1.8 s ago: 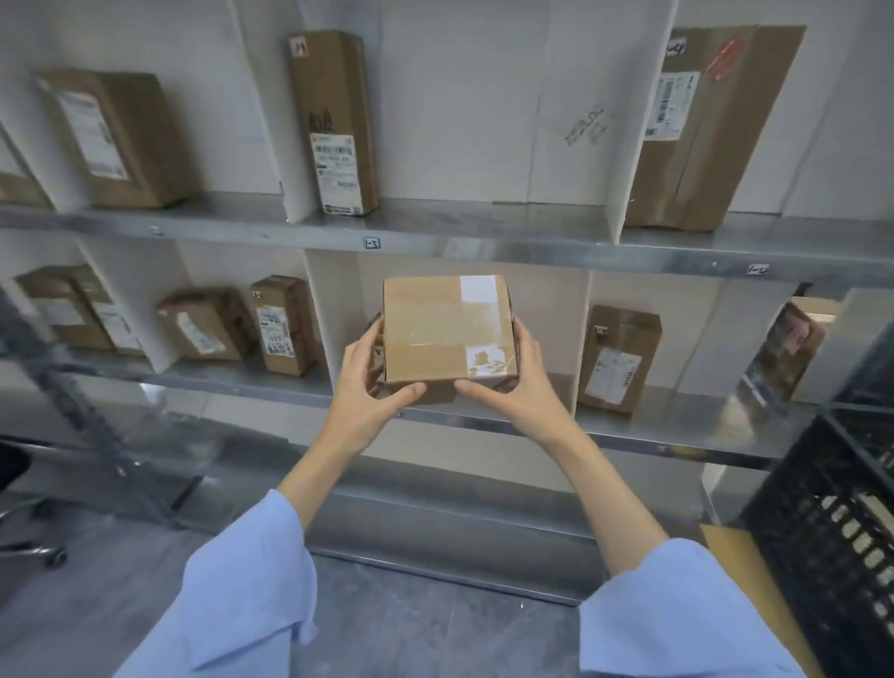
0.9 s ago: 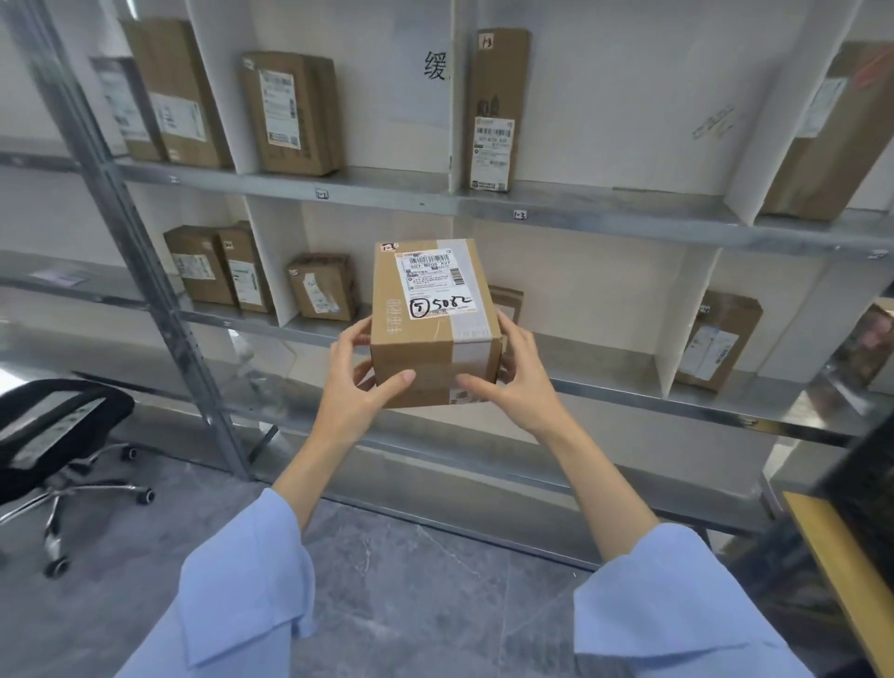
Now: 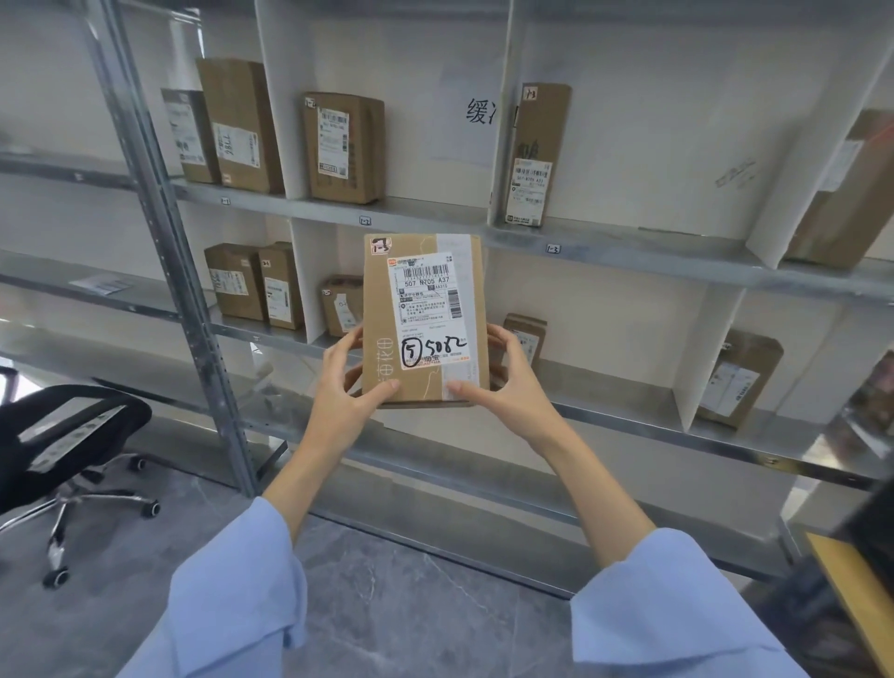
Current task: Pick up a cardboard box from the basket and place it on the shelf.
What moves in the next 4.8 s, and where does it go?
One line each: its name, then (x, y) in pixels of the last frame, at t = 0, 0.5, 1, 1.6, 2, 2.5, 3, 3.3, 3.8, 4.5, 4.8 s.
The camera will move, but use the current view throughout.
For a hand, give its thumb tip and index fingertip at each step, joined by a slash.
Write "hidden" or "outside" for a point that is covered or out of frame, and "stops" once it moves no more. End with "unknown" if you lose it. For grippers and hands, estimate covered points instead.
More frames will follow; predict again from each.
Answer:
cardboard box marked 5082: (425, 319) (511, 304) (591, 242) (678, 178) (658, 189) stops
left hand: (396, 379)/(365, 325) (477, 348)/(453, 307) (559, 280)/(542, 227) (602, 232)/(596, 197) (598, 234)/(592, 202) (607, 255)/(608, 222) (714, 321)/(722, 283) (846, 370)/(862, 328) outside outside outside
right hand: (447, 386)/(483, 326) (519, 351)/(560, 303) (592, 286)/(642, 240) (668, 212)/(715, 178) (654, 223)/(694, 192) (684, 241)/(713, 218) (804, 344)/(854, 319) outside outside outside outside

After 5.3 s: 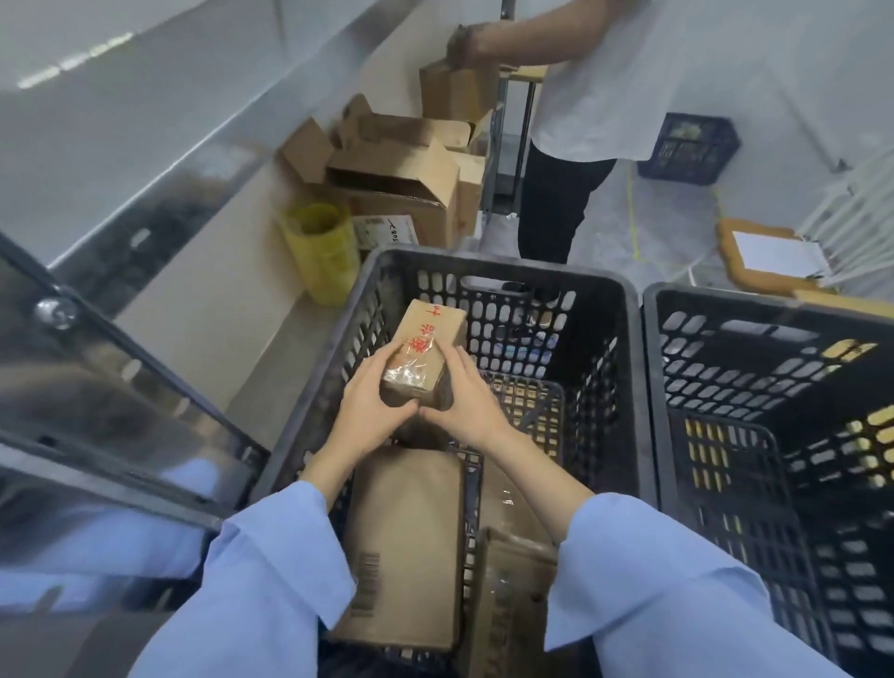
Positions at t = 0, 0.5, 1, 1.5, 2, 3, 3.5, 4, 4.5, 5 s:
cardboard box with red print: (423, 361) (430, 349) (445, 431) hidden hidden hidden hidden hidden hidden hidden
left hand: (416, 405)/(402, 342) (428, 386)/(410, 323) (445, 490)/(385, 392) unknown
right hand: (417, 408)/(439, 334) (428, 388)/(447, 306) (453, 499)/(472, 335) unknown

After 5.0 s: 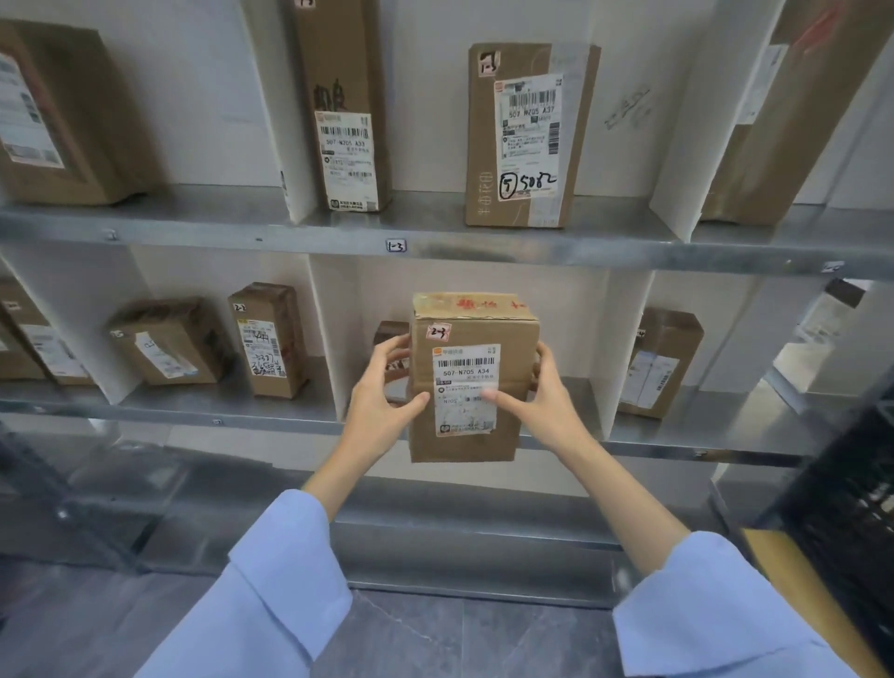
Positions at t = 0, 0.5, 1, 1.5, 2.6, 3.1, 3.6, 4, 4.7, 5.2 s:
cardboard box with red print: (471, 377) (511, 351) (515, 349) (512, 365) stops
left hand: (429, 395)/(411, 339) (463, 361)/(454, 332) (467, 366)/(458, 340) (462, 364)/(453, 341) (873, 483)/(878, 413) outside outside outside outside outside
right hand: (482, 391)/(521, 337) (519, 370)/(548, 330) (519, 369)/(548, 335) (532, 379)/(556, 358) outside outside outside outside outside outside

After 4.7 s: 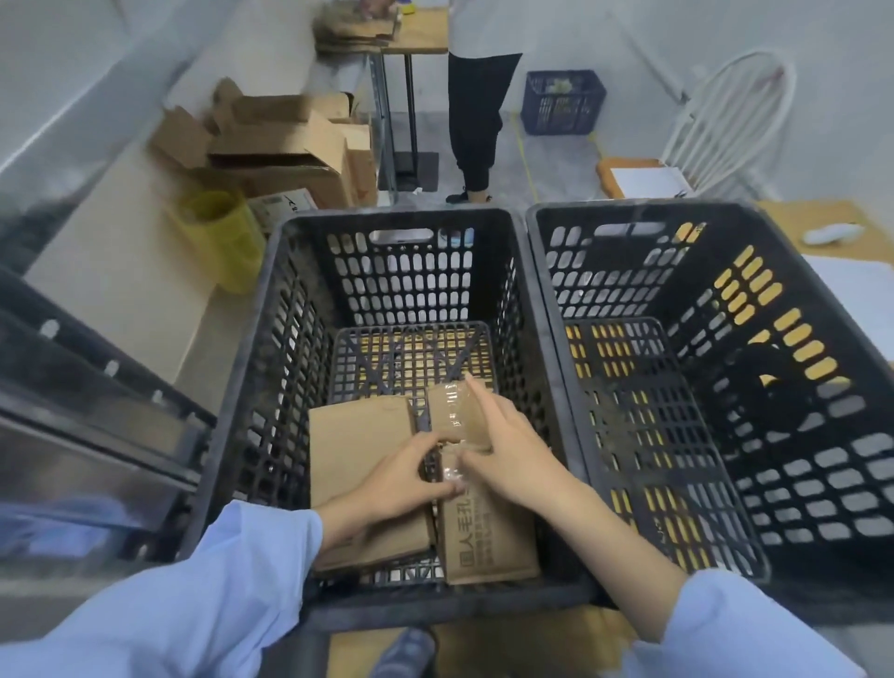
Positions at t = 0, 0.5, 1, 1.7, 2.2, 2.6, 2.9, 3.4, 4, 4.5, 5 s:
small cardboard box marked 1-2: (486, 514) (482, 518) (454, 464) (430, 403) (446, 444) (506, 580) outside hidden hidden hidden hidden
left hand: (466, 485)/(461, 438) (463, 490)/(453, 451) (424, 448)/(420, 410) (398, 387)/(389, 362) (410, 446)/(354, 383) (464, 605)/(366, 557) outside unknown
right hand: (455, 450)/(467, 363) (455, 451)/(466, 372) (458, 442)/(466, 378) (443, 413)/(459, 376) (468, 439)/(492, 325) (507, 567)/(493, 450) outside unknown

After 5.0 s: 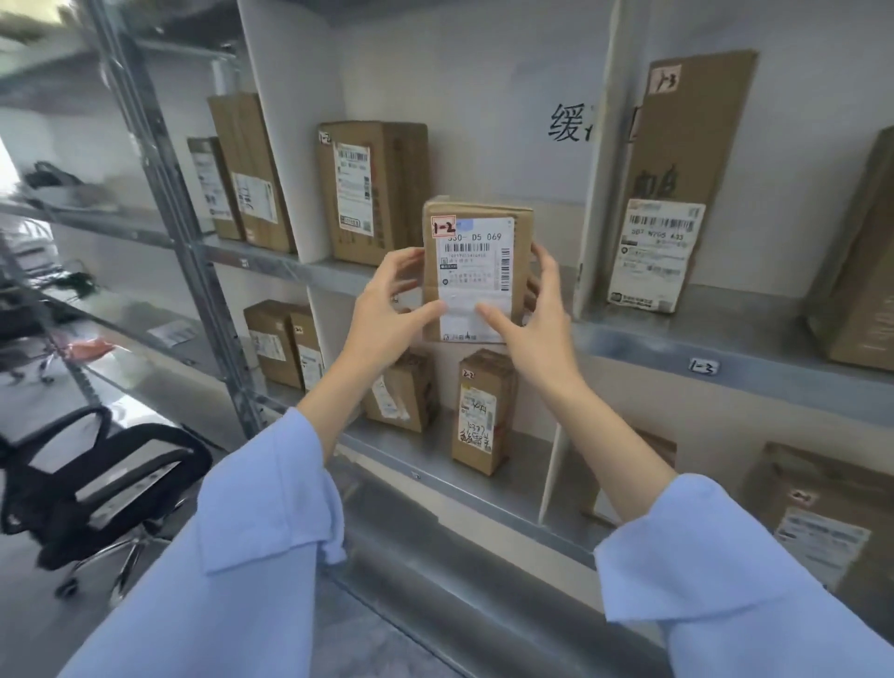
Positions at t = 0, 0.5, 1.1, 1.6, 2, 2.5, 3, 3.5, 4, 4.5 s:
small cardboard box marked 1-2: (476, 271) (473, 225) (461, 224) (461, 224) hidden hidden hidden hidden hidden hidden
left hand: (445, 300)/(425, 249) (421, 243)/(410, 202) (418, 249)/(416, 205) (536, 312)/(552, 254) (820, 525)/(880, 446) unknown
right hand: (484, 308)/(529, 244) (483, 256)/(523, 200) (489, 265)/(529, 215) (585, 331)/(634, 281) outside unknown

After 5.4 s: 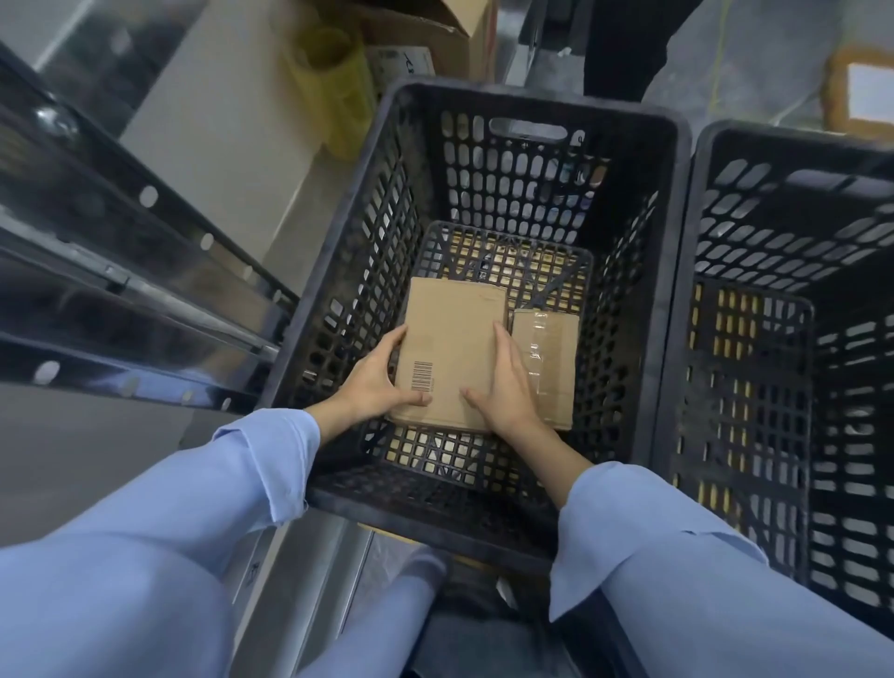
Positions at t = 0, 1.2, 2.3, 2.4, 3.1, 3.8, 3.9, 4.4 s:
cardboard box marked 2-4: (450, 352) (445, 280) (465, 485) (492, 593) outside hidden hidden hidden
left hand: (430, 402)/(405, 327) (415, 323)/(380, 249) (457, 612)/(299, 492) outside/(296, 593) outside unknown
right hand: (464, 390)/(499, 320) (471, 320)/(521, 254) (532, 516)/(622, 338) (556, 589)/(649, 390) outside outside outside outside

